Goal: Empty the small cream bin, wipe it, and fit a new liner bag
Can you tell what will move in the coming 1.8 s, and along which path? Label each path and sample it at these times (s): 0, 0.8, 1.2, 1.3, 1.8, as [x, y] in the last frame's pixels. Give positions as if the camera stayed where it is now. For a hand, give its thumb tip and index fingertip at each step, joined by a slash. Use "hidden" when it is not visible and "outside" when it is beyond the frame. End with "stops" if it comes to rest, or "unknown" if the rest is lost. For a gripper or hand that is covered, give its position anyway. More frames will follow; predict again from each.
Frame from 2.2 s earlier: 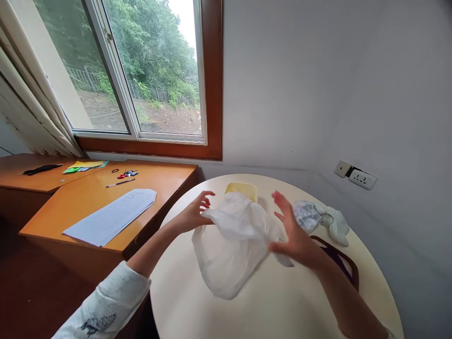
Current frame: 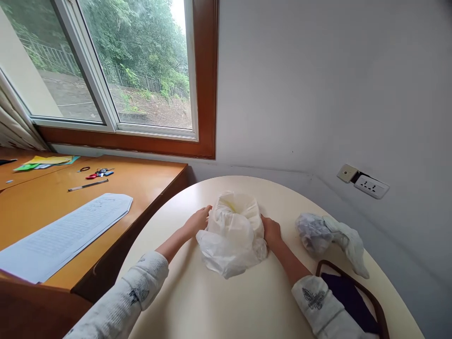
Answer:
translucent white liner bag: [233, 235] [237, 265] [241, 293] [243, 303] outside
small cream bin: [235, 223] [241, 255] [245, 276] [247, 283] [253, 312]

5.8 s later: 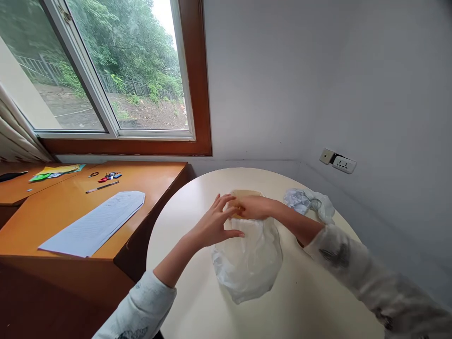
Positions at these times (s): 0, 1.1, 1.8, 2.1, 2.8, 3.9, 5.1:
translucent white liner bag: [247, 254] [247, 241] [247, 240] [247, 240] [245, 241] [242, 240] [248, 251]
small cream bin: [246, 231] [245, 225] [245, 225] [245, 225] [249, 225] [259, 234] [247, 227]
right hand: [236, 210]/[235, 212] [270, 216]/[267, 202] [275, 210]/[274, 216] [280, 208]/[277, 202] [257, 234]/[260, 237] [247, 249]/[254, 245] [229, 225]/[230, 220]

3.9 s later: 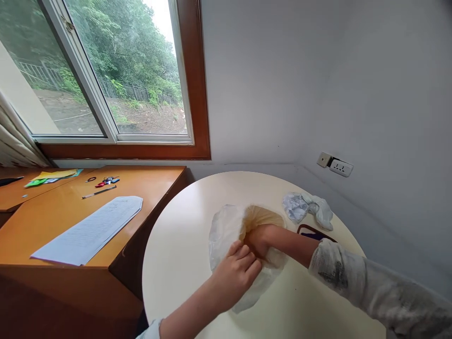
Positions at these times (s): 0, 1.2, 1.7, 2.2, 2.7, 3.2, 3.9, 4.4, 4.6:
translucent white liner bag: [240, 247] [246, 258] [240, 240] [237, 238] stops
small cream bin: [257, 241] [246, 234] [236, 221] stops
brown bin rim ring: [318, 243] [318, 243] [318, 243] [319, 245] [321, 245] [294, 225] [232, 183] [227, 168] [227, 167]
left hand: [255, 266]/[257, 272] [246, 246]/[254, 246] [248, 222]/[251, 214] [227, 219]/[227, 214] [228, 220]/[225, 217] [216, 209]/[219, 205] [219, 180]/[219, 171] [217, 174]/[212, 166] [218, 175]/[213, 165]
right hand: [245, 256]/[253, 252] [228, 231]/[228, 226] [299, 216]/[295, 222] [316, 264]/[315, 261] [320, 259]/[317, 258] [304, 251]/[299, 246] [249, 202]/[243, 205] [247, 191]/[239, 184] [240, 194]/[234, 186]

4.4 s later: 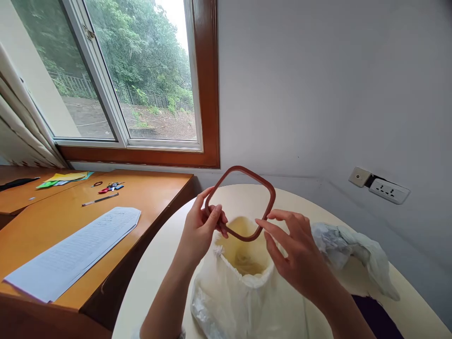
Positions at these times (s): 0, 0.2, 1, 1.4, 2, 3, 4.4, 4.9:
translucent white liner bag: [244, 292] [244, 292] [244, 292] [244, 292] [244, 292] [244, 292] [244, 292] [252, 299]
brown bin rim ring: [241, 203] [240, 202] [238, 222] [243, 234] [247, 238] [249, 250] stops
left hand: [224, 206]/[219, 190] [226, 208]/[219, 189] [214, 207]/[216, 194] [221, 237]/[224, 227] [225, 243]/[225, 237] [228, 255]/[226, 253] [231, 256]/[228, 231] [232, 262]/[225, 234]
right hand: [270, 236]/[257, 223] [258, 240]/[249, 227] [276, 236]/[263, 228] [283, 233]/[273, 230] [284, 232]/[274, 233] [285, 240]/[278, 248] [274, 245]/[265, 226] [273, 239]/[265, 223]

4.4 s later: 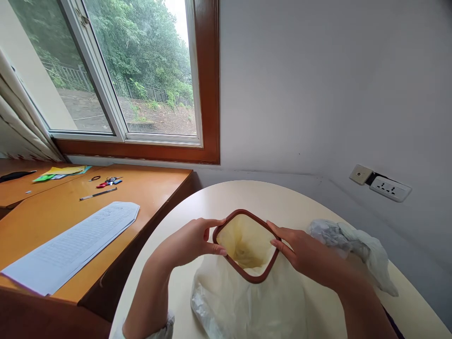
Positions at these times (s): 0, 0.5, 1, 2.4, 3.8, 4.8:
translucent white liner bag: [249, 292] [253, 301] [261, 326] outside outside outside
small cream bin: [246, 263] [247, 266] [253, 288] outside outside outside
brown bin rim ring: [246, 245] [246, 244] [251, 255] [430, 314] [443, 307] [443, 307]
left hand: [231, 251]/[228, 226] [232, 257]/[225, 229] [216, 259]/[231, 248] outside outside/[228, 296] outside/[229, 304]
right hand: [274, 240]/[266, 221] [274, 235]/[266, 219] [305, 250]/[290, 239] outside outside/[268, 309] outside/[256, 297]

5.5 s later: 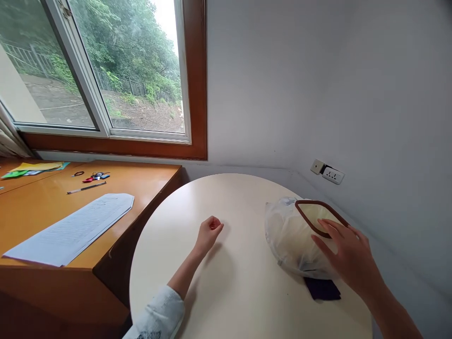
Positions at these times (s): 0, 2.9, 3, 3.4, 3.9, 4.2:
translucent white liner bag: [302, 239] [225, 225] stops
small cream bin: [314, 235] [220, 216] stops
brown bin rim ring: [322, 218] [303, 237] [303, 246] [301, 247] stops
left hand: [223, 225]/[220, 229] [226, 233]/[198, 206] stops
right hand: [315, 239]/[318, 224] [289, 255]/[294, 261] [290, 257]/[295, 264] [287, 252]/[294, 261] [287, 253]/[289, 254] [288, 245]/[285, 245]

